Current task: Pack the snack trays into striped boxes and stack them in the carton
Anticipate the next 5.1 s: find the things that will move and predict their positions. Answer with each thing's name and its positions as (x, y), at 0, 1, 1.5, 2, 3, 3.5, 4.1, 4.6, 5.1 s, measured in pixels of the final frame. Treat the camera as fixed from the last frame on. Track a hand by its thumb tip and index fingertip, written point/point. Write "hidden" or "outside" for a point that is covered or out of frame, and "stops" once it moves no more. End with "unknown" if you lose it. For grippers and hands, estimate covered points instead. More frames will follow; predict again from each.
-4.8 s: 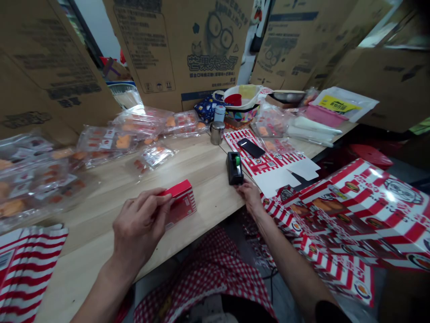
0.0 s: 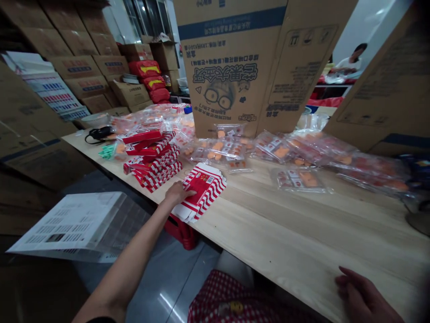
red and white striped snack box: (197, 190) (285, 238) (308, 239) (310, 239) (288, 261) (293, 265) (292, 292) (300, 297) (294, 298)
left hand: (196, 193)/(184, 187) (274, 234)/(282, 210) (290, 226)/(290, 232) (289, 242)/(286, 246) (286, 223)/(271, 209) (290, 231)/(283, 223) (279, 236)/(280, 228) (296, 247)/(291, 243) (281, 255)/(282, 250)
right hand: (348, 283)/(343, 272) (299, 234)/(295, 246) (351, 220)/(321, 220) (359, 213)/(336, 220) (313, 242)/(305, 225) (315, 245)/(300, 233) (314, 257)/(295, 245) (320, 263)/(306, 262) (321, 276)/(308, 268)

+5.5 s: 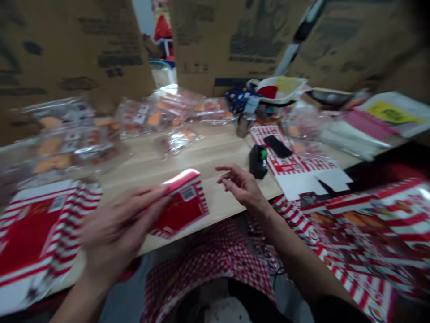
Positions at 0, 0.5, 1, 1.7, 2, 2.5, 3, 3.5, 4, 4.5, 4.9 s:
red and white striped snack box: (176, 206) (192, 177) (189, 175) (178, 180) (177, 181) (179, 179) (165, 197) (157, 209) (142, 229) (153, 237) (179, 242)
snack tray in clear wrapper: (179, 142) (179, 142) (179, 142) (179, 142) (179, 142) (179, 142) (179, 142) (179, 142) (189, 155) (191, 149) (185, 136)
left hand: (167, 203)/(172, 191) (185, 187)/(189, 182) (181, 181)/(183, 176) (174, 186)/(169, 175) (174, 188)/(171, 177) (172, 189)/(183, 178) unknown
right hand: (229, 179)/(224, 171) (266, 162)/(264, 165) unknown

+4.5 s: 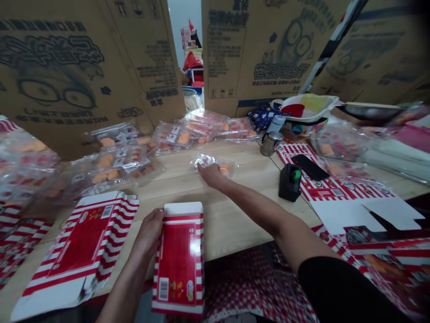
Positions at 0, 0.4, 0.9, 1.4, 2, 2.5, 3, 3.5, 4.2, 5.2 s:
red and white striped snack box: (180, 258) (207, 269) (214, 283) (218, 280) (197, 257) (200, 258) (213, 300) (214, 306) (213, 311) (212, 322)
snack tray in clear wrapper: (215, 167) (214, 156) (222, 197) (214, 188) (291, 299) (250, 286) (228, 224) (215, 190) (208, 200) (202, 242)
left hand: (168, 212)/(169, 216) (182, 223)/(187, 227) (189, 234)/(183, 229) (196, 235)/(197, 230) (177, 233)/(186, 223) (164, 249)/(174, 239) (184, 227)/(190, 239) (180, 234)/(177, 226) (186, 236)/(184, 239) (180, 258)/(178, 243)
right hand: (206, 179)/(201, 165) (223, 163)/(219, 158) (231, 206)/(230, 190) (224, 207)/(223, 189) (269, 242)/(231, 238) (264, 243)/(228, 245) unknown

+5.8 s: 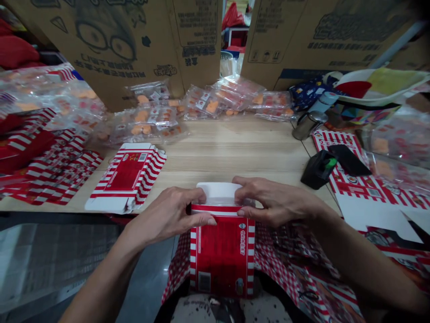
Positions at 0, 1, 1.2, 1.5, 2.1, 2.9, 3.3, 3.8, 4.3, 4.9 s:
red and white striped snack box: (222, 244) (215, 167) (216, 169) (211, 164) (215, 160) (215, 162) (212, 161) (215, 164) (213, 166) (216, 170)
snack tray in clear wrapper: (221, 190) (217, 166) (216, 169) (212, 158) (216, 150) hidden hidden hidden hidden hidden
left hand: (215, 220)/(203, 210) (203, 176)/(198, 170) (205, 177)/(196, 173) (193, 162)/(184, 146) (197, 151)/(190, 140) (207, 149)/(204, 137) (196, 153)/(205, 139) (197, 152)/(204, 147) (199, 159)/(201, 160) (207, 156)/(208, 149)
right hand: (239, 213)/(244, 215) (241, 170)/(235, 170) (248, 171)/(240, 175) (238, 165)/(230, 150) (239, 150)/(235, 140) (235, 156)/(223, 138) (234, 152)/(221, 145) (237, 154)/(225, 147) (239, 163)/(223, 157) (236, 160)/(222, 154)

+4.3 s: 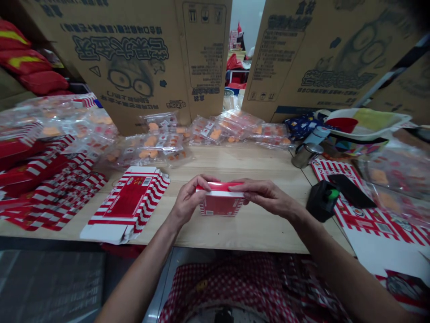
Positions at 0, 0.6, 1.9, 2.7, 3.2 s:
red and white striped snack box: (221, 198) (223, 203) (241, 207) (258, 204) (269, 202)
left hand: (208, 191)/(209, 191) (215, 188)/(215, 181) (240, 201)/(250, 194) unknown
right hand: (246, 197)/(230, 190) (243, 193)/(229, 186) (272, 197)/(261, 188) (334, 209)/(340, 216) (317, 221)/(313, 220)

